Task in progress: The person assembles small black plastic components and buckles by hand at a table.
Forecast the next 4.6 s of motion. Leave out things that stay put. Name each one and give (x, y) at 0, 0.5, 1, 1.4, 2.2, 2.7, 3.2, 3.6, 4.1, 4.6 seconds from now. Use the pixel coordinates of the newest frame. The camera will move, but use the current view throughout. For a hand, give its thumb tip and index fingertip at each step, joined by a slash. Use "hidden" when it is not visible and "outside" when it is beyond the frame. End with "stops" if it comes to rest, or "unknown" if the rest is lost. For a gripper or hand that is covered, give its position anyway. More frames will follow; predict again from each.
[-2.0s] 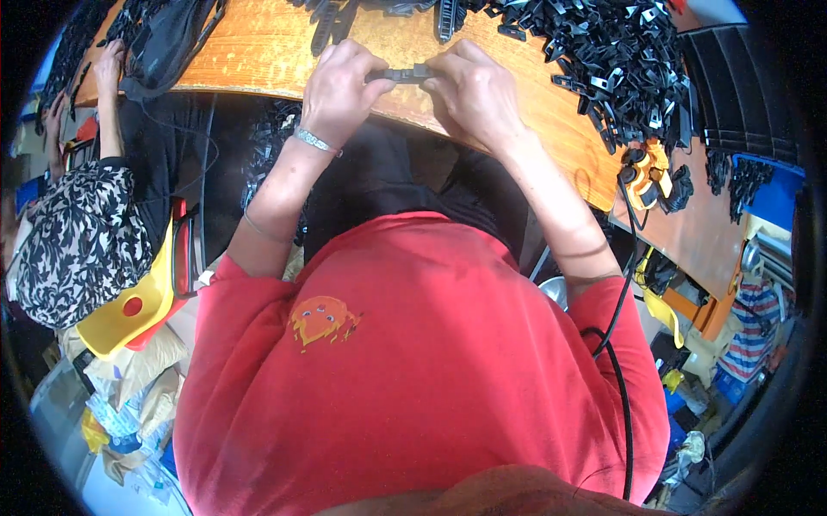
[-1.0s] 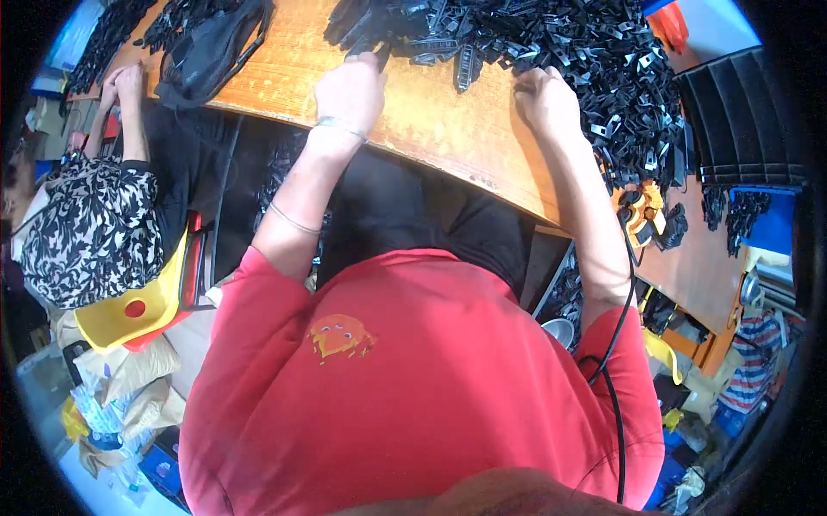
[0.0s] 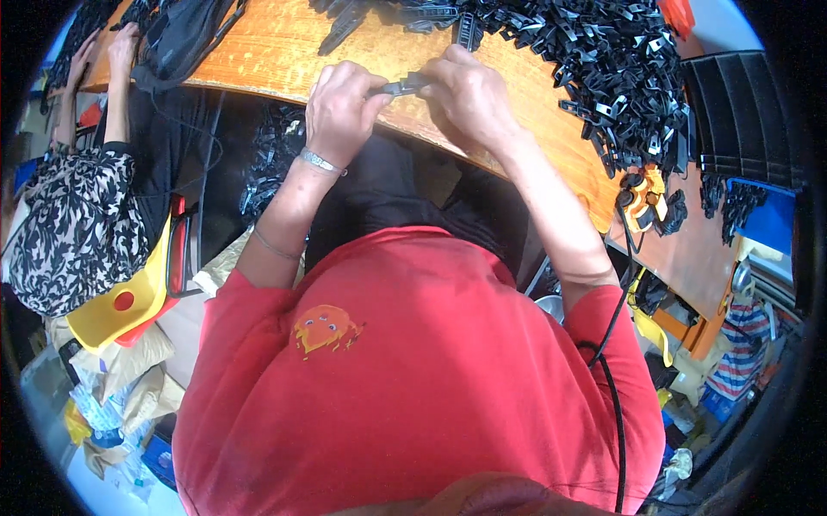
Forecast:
small black buckle: (417, 81) (400, 79) hidden hidden hidden hidden hidden hidden hidden hidden
long black plastic strip: hidden hidden hidden (357, 29) (386, 70) (383, 68) (370, 68) hidden hidden hidden
small black buckle: hidden hidden hidden (501, 87) (445, 97) (419, 73) (385, 66) hidden hidden hidden
ribbed black plastic strip: (465, 31) (465, 31) (465, 31) (465, 31) (465, 31) (465, 31) (465, 31) (465, 31) (471, 50) (469, 57)
small black buckle: hidden hidden hidden hidden hidden hidden hidden hidden (544, 77) (522, 76)
left hand: (385, 97)/(380, 83) (388, 89)/(379, 81) (287, 81)/(277, 67) (350, 40)/(338, 35) (370, 60)/(362, 60) (368, 79)/(359, 67) (375, 77)/(367, 66) (268, 85)/(278, 63) (459, 48)/(475, 40) (461, 55)/(466, 48)
right hand: (425, 92)/(427, 75) (414, 85)/(418, 84) (566, 106)/(564, 91) (497, 98)/(502, 80) (452, 106)/(458, 101) (425, 88)/(429, 74) (399, 73)/(401, 69) (529, 81)/(529, 73) (544, 79)/(542, 71) (484, 78)/(502, 69)

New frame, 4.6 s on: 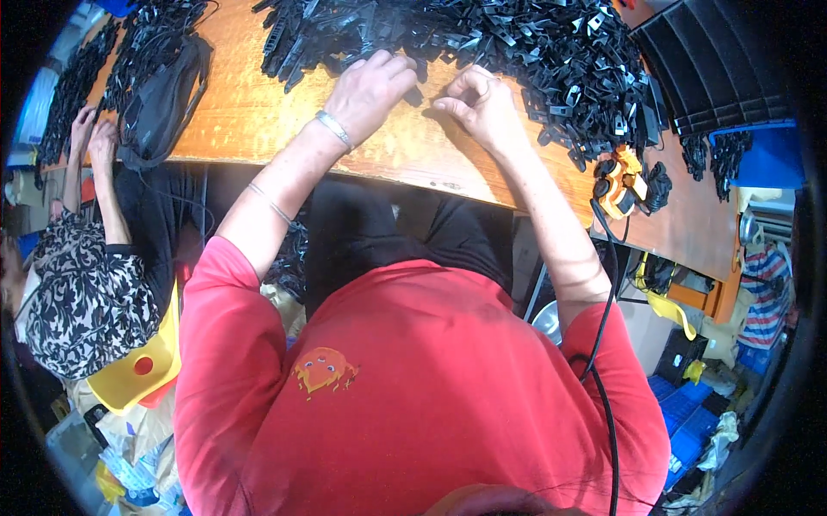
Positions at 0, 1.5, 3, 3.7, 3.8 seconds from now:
ribbed black plastic strip: (412, 92) (422, 120) (366, 123) hidden hidden
small black buckle: (470, 95) hidden (382, 119) hidden hidden
left hand: (407, 91)/(409, 83) (429, 127)/(427, 102) (369, 128)/(363, 119) (350, 101)/(345, 81) (353, 100)/(345, 84)
right hand: (435, 107)/(451, 93) (427, 114)/(432, 103) (386, 127)/(388, 114) (484, 91)/(483, 76) (479, 94)/(479, 78)

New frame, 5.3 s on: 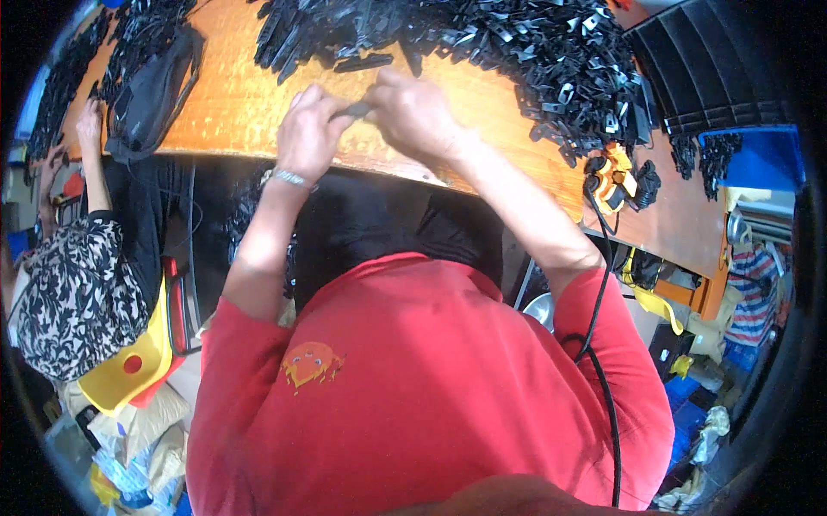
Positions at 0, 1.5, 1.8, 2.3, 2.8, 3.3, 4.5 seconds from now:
long black plastic strip: (363, 62) (375, 98) (381, 98) (374, 100) (365, 96) (292, 144) hidden
small black buckle: hidden (444, 99) (416, 93) (400, 93) (382, 89) (308, 141) hidden
long black plastic strip: (411, 55) (411, 55) (411, 55) (411, 55) (411, 55) (411, 55) (395, 98)
left hand: (343, 120)/(341, 108) (363, 108)/(358, 95) (367, 108)/(361, 96) (368, 109)/(363, 98) (360, 105)/(352, 98) (277, 145)/(274, 137) (388, 104)/(384, 88)
right hand: (371, 117)/(372, 108) (455, 103)/(452, 90) (425, 104)/(433, 94) (406, 100)/(414, 91) (388, 92)/(389, 79) (402, 105)/(404, 101) (449, 109)/(453, 97)

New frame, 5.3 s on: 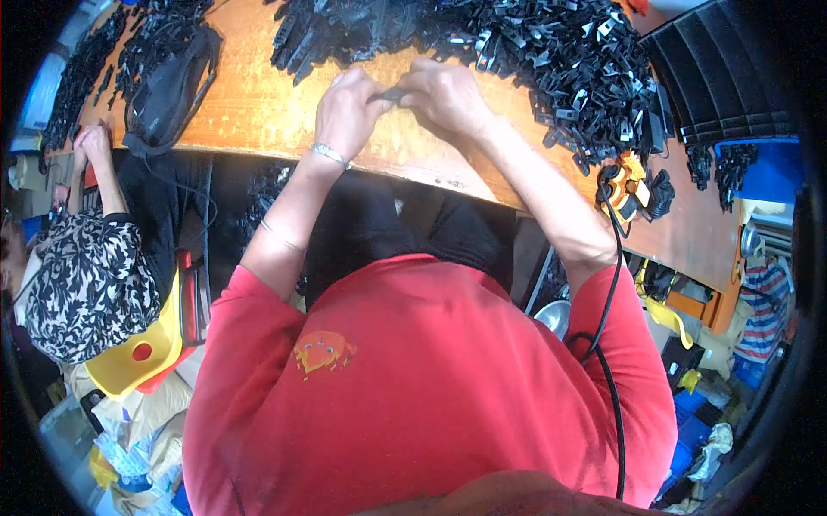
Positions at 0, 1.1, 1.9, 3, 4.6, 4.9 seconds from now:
long black plastic strip: hidden hidden (385, 47) (376, 116) hidden hidden
small black buckle: hidden (435, 77) (426, 103) (404, 113) hidden hidden
small black buckle: hidden hidden (390, 77) (390, 77) (369, 99) (366, 97)
left hand: (388, 104)/(382, 92) (381, 53)/(374, 35) (381, 61)/(376, 43) (370, 121)/(364, 109) (340, 114)/(335, 101) (345, 114)/(335, 103)
right hand: (403, 101)/(400, 89) (442, 87)/(449, 72) (433, 115)/(440, 104) (407, 121)/(408, 107) (381, 109)/(383, 94) (367, 104)/(371, 95)

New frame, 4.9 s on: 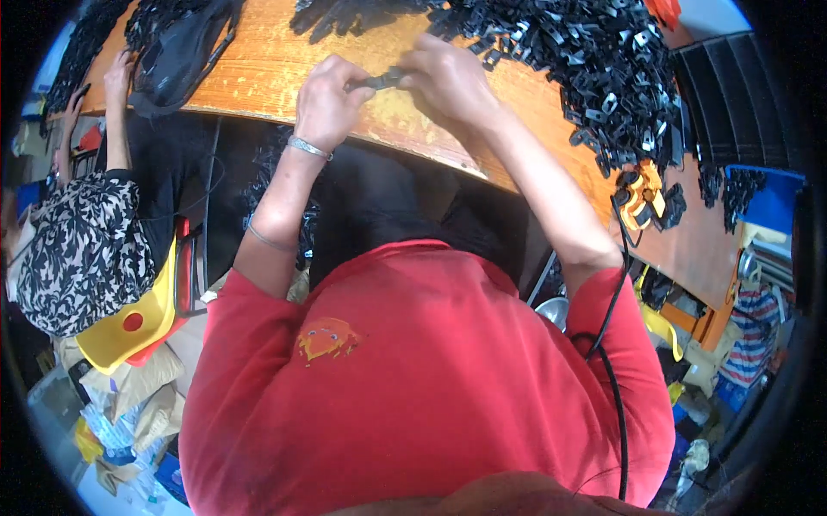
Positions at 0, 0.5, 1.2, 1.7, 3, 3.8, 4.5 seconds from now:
long black plastic strip: hidden hidden (461, 65) (439, 92) (414, 92) (340, 122) hidden
small black buckle: hidden hidden (497, 80) (500, 98) (438, 89) (357, 120) hidden
left hand: (371, 91)/(362, 80) (283, 107)/(288, 87) (441, 75)/(456, 72) (431, 100)/(425, 85) (413, 100)/(411, 84) (325, 128)/(321, 116) (417, 47)/(414, 33)
right hand: (395, 83)/(400, 75) (459, 93)/(459, 84) (492, 87)/(495, 73) (489, 108)/(501, 88) (445, 97)/(446, 82) (460, 88)/(464, 77) (496, 64)/(501, 55)

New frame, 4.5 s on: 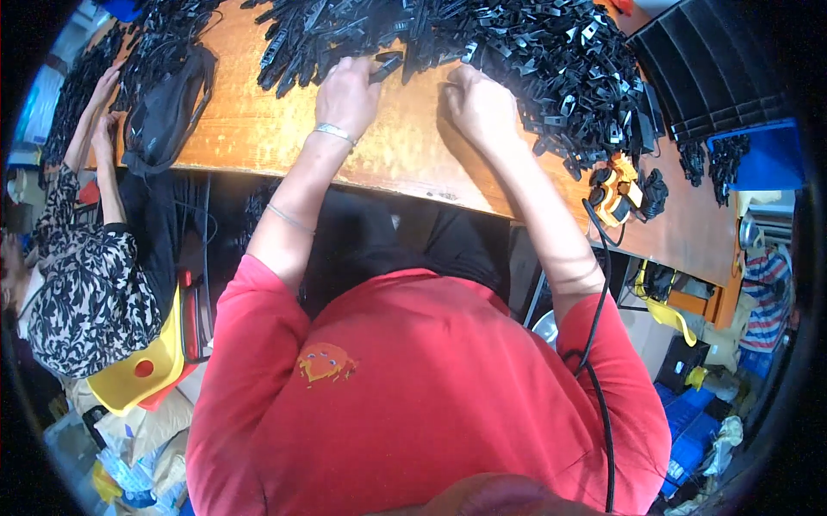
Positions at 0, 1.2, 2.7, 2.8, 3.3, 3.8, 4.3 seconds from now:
long black plastic strip: (385, 68) (383, 116) hidden hidden hidden hidden hidden
small black buckle: (451, 85) (407, 110) hidden hidden hidden hidden hidden
long black plastic strip: hidden hidden (404, 66) (404, 69) (392, 97) (384, 116) (367, 115)
small black buckle: hidden hidden hidden hidden (438, 128) (406, 107) (380, 111)
left hand: (377, 84)/(371, 71) (375, 124)/(373, 113) (377, 92)/(374, 70) (407, 83)/(401, 60) (380, 111)/(374, 98) (378, 122)/(373, 110) (370, 124)/(361, 116)
right hand: (452, 88)/(456, 78) (414, 116)/(415, 103) (460, 94)/(457, 82) (460, 96)/(459, 82) (440, 136)/(444, 126) (414, 114)/(413, 100) (385, 121)/(383, 114)

